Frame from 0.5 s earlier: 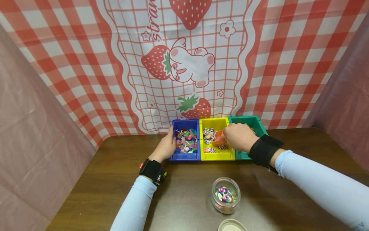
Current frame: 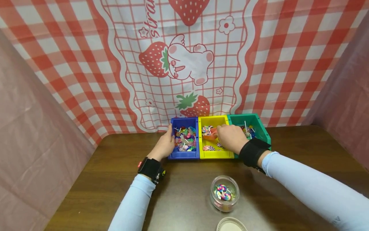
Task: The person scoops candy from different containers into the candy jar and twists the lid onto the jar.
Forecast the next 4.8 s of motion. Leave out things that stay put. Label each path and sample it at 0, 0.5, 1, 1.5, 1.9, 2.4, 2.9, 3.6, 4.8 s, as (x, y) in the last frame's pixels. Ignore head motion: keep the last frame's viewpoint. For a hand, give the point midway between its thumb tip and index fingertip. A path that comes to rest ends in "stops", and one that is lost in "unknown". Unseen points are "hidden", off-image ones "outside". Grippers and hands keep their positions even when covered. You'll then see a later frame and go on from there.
pink plastic scoop: (212, 134) (213, 135) (212, 133) (211, 134) (211, 134) (216, 132) (221, 130) (239, 159) (242, 182)
bunch of swirl lollipop candies: hidden hidden hidden hidden (206, 137) (207, 135) (210, 131) (222, 161) (229, 188)
right hand: (222, 135) (222, 138) (219, 136) (219, 137) (219, 137) (225, 135) (230, 134) (251, 162) (254, 184)

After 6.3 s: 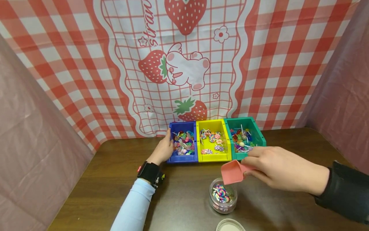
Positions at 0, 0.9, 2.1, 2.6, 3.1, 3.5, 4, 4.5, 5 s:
pink plastic scoop: (234, 172) (190, 141) (183, 146) (182, 145) (182, 144) (182, 143) (181, 140) (181, 142) (183, 138)
right hand: (246, 172) (200, 141) (193, 141) (190, 137) stops

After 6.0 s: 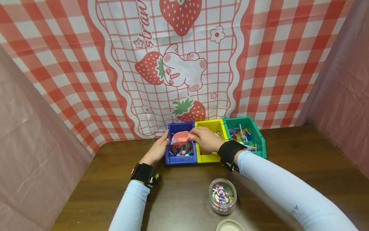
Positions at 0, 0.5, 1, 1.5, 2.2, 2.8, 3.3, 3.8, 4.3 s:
pink plastic scoop: (182, 137) (191, 133) (214, 145) (235, 172) (238, 181) (237, 181) (237, 181) (222, 151) (191, 134)
bunch of translucent pink and blue candies: (176, 142) (183, 137) (203, 149) (224, 178) (229, 190) (228, 191) (219, 195) stops
right hand: (192, 136) (202, 134) (227, 146) (248, 172) (250, 182) (246, 181) (247, 180) (231, 152) (199, 133)

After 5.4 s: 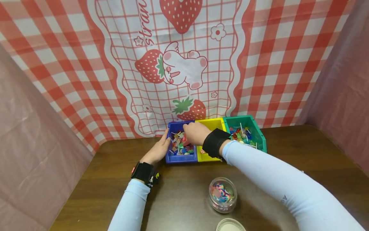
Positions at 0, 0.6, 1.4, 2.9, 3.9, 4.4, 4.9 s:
pink plastic scoop: (186, 139) (183, 138) (179, 138) (182, 135) (192, 126) (203, 128) (224, 151)
pink lollipop candy: hidden (181, 137) (178, 138) (178, 135) (188, 126) (207, 129) (228, 151)
right hand: (190, 134) (191, 135) (187, 137) (191, 134) (205, 128) (217, 131) (240, 154)

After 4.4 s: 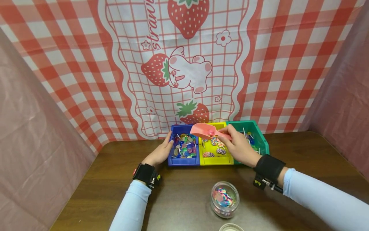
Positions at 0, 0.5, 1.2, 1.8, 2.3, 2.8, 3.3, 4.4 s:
pink plastic scoop: (207, 132) (228, 155) (245, 189) (245, 189) (238, 167) (201, 143) (188, 145) (184, 149)
pink lollipop candy: (210, 133) (231, 155) (246, 190) (227, 198) hidden hidden hidden hidden
right hand: (221, 135) (243, 158) (260, 189) (259, 188) (252, 167) (212, 143) (194, 138) (190, 143)

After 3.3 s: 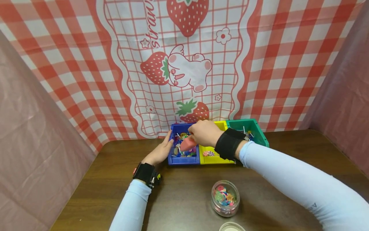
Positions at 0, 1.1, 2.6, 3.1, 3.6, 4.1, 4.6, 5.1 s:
pink plastic scoop: (188, 144) (184, 148) (185, 144) (187, 141) (190, 138) (196, 134) (220, 151) (242, 178)
bunch of translucent blue and green candies: hidden hidden (180, 147) (181, 144) (184, 140) (189, 136) (215, 153) (239, 182)
right hand: (194, 137) (190, 142) (193, 141) (196, 139) (200, 138) (209, 136) (235, 154) (257, 179)

